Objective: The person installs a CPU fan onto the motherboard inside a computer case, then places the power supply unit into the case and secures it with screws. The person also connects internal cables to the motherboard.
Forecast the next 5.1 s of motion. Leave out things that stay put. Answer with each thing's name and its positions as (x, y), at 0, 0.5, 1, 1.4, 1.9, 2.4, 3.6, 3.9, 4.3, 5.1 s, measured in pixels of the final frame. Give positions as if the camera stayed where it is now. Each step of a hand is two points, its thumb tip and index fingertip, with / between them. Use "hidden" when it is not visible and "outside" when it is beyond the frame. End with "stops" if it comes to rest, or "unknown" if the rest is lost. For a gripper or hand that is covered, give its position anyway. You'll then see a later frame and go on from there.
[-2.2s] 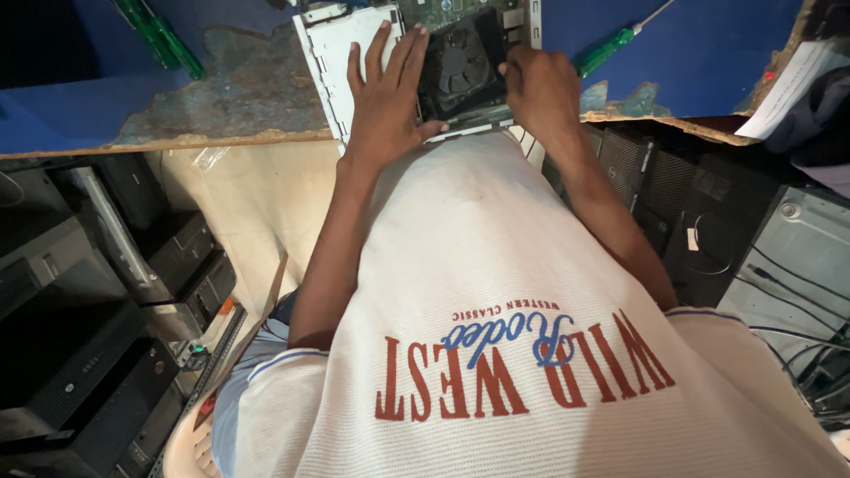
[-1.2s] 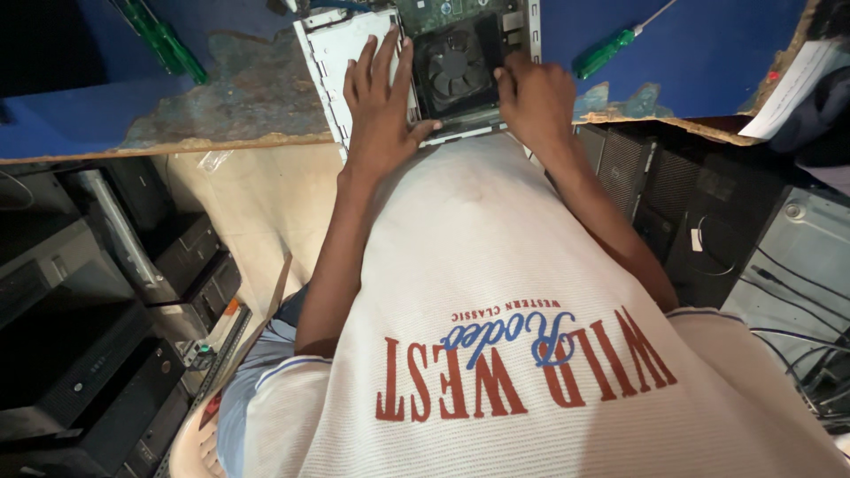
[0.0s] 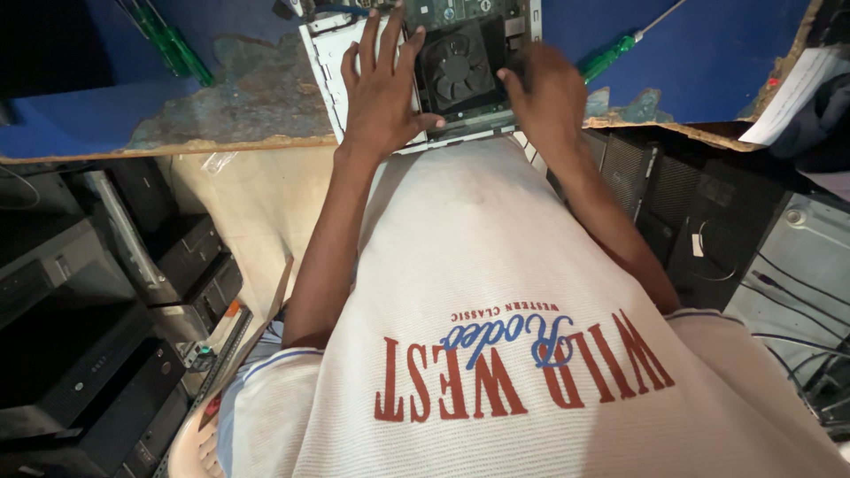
left hand: (443, 128)/(418, 31) (443, 127)/(417, 32) (443, 132)/(419, 35) (441, 132)/(418, 34) (440, 116)/(408, 16) (418, 35)/outside (423, 53)/outside (442, 108)/outside (443, 122)/outside (431, 62)/outside
right hand: (503, 74)/(527, 61) (503, 86)/(526, 46) (496, 29)/outside (493, 28)/outside (487, 76)/outside (492, 95)/(545, 19) (500, 111)/(540, 32) (501, 108)/(540, 29) (500, 107)/(545, 28) (477, 113)/(452, 19)

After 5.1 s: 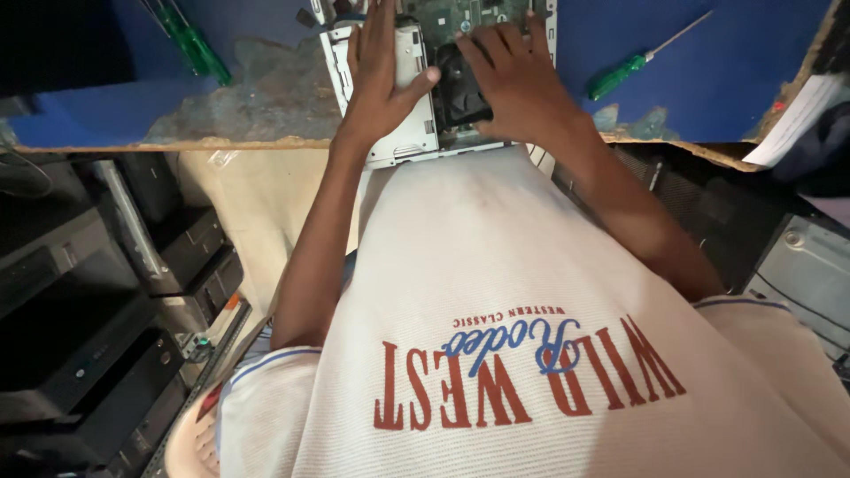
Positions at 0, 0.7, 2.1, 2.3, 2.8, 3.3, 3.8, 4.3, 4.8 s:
left hand: (438, 75)/outside (428, 61)/outside (436, 81)/(401, 4) (451, 123)/(429, 26) (451, 132)/(439, 32) (458, 134)/(438, 35) (458, 134)/(438, 36) (455, 138)/(437, 44) (441, 82)/(426, 39)
right hand: (482, 126)/(460, 34) (484, 124)/(463, 37) (486, 121)/(447, 43) (487, 119)/(445, 40) (506, 95)/(551, 7) (515, 105)/(548, 54) (523, 51)/(542, 22) (516, 42)/(541, 2) (512, 73)/(547, 20)

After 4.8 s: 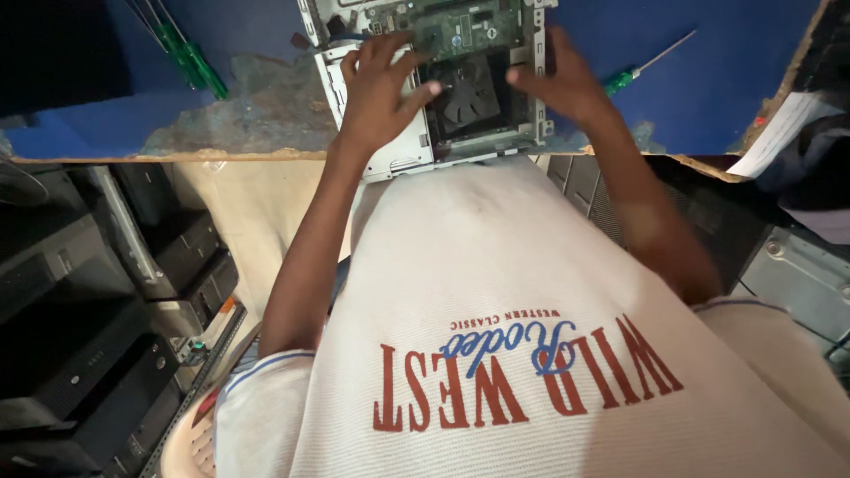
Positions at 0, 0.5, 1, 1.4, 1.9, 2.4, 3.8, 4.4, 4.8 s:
open computer case: (429, 70) (422, 66) (418, 59) (415, 56) outside stops
left hand: (440, 94)/(425, 52) (428, 65)/(404, 21) (427, 69)/(405, 18) (420, 52)/(399, 7) outside unknown
right hand: (510, 84)/(543, 31) (503, 128)/(530, 75) (501, 129)/(525, 71) (505, 120)/(531, 73) (547, 103)/(560, 79) (560, 96)/(582, 75) (550, 100)/(569, 82) (568, 115)/(587, 99) (557, 64)/(579, 40)

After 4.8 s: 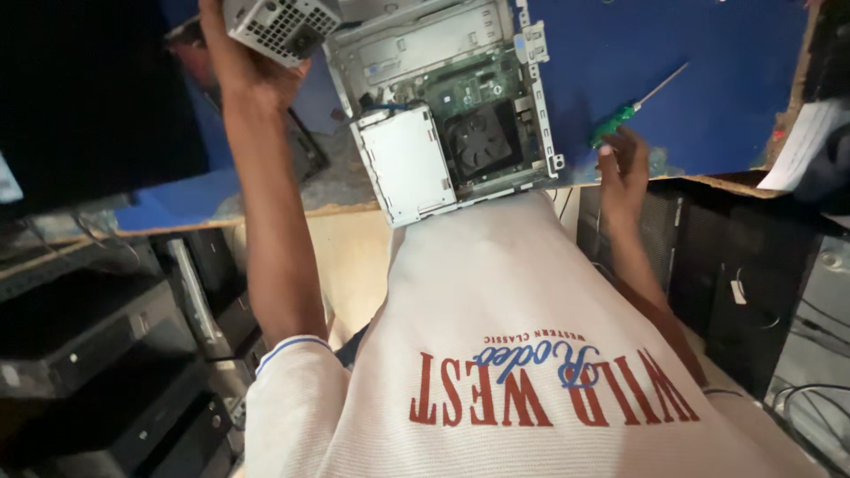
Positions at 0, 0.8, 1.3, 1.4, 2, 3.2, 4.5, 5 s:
open computer case: (442, 106) (442, 106) (442, 106) (442, 106) (442, 106) (445, 123) stops
grey power supply unit: (282, 21) (378, 88) (412, 124) (411, 137) (441, 98) (421, 77) (455, 43) (436, 61)
left hand: outside (403, 158)/(384, 105) (407, 168)/(401, 148) (409, 181)/(397, 149) (419, 165)/(386, 129) (399, 118)/(377, 52) (383, 78)/(336, 13) (348, 105)/(359, 120)
right hand: (604, 147)/(620, 126) (449, 156)/(449, 100) (481, 198)/(486, 125) (489, 202)/(490, 130) (534, 112)/(505, 117) (529, 124)/(546, 100) (528, 85)/outside (494, 78)/(503, 22)

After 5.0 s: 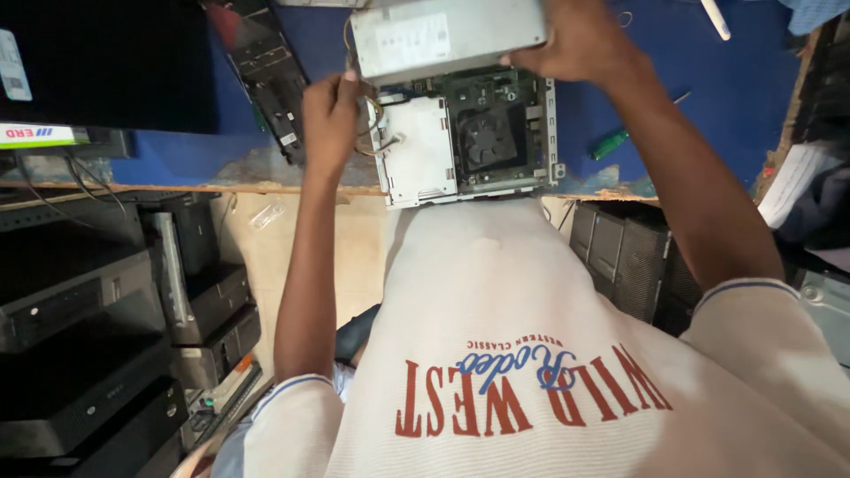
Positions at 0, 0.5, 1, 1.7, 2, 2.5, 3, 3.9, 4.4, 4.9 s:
open computer case: (458, 109) (458, 109) (458, 109) (448, 88) (447, 77) (450, 80) (449, 77) (439, 74) (417, 73) (430, 81)
grey power supply unit: (449, 36) (442, 33) (443, 23) (455, 11) (453, 6) (458, 7) (460, 6) (456, 1) (441, 1) (454, 14)
left hand: (352, 73)/(363, 92) (361, 56)/(365, 75) (370, 56)/(372, 64) (425, 41)/outside (445, 43)/outside (446, 44)/outside (459, 22)/(442, 2) outside/(380, 14) outside (413, 1)/(380, 9)
right hand: (507, 60)/(522, 1) (501, 52)/(519, 7) (499, 45)/outside (524, 60)/(569, 12) (531, 70)/(555, 28) (534, 73)/(555, 24) (535, 68)/(555, 20) (516, 100)/(546, 43) (549, 32)/(554, 5) (535, 37)/outside

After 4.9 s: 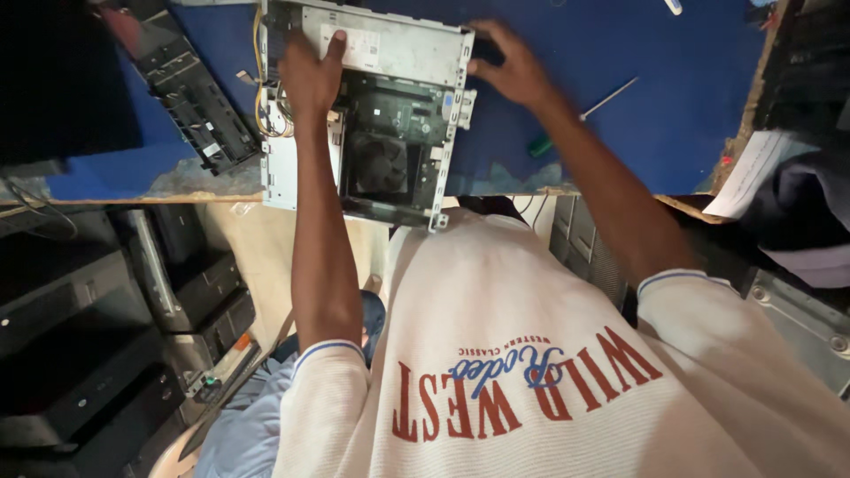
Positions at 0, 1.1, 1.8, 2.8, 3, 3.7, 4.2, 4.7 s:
open computer case: (361, 117) (400, 217) (385, 179) (383, 180) (376, 188) (361, 185) (378, 179) (378, 179)
grey power supply unit: (385, 46) (467, 138) (475, 147) (479, 139) (476, 150) (462, 142) (495, 132) (495, 132)
left hand: (342, 35)/(311, 42) (463, 81)/(445, 87) (477, 85)/(464, 102) (453, 81)/(449, 79) outside outside outside (198, 29)/(194, 27)
right hand: (467, 67)/(468, 30) (481, 207)/(515, 147) (513, 150)/(501, 126) (525, 120)/(506, 112) (512, 128)/(497, 117) (493, 122)/(489, 110) (585, 101)/(568, 98) (576, 124)/(596, 130)

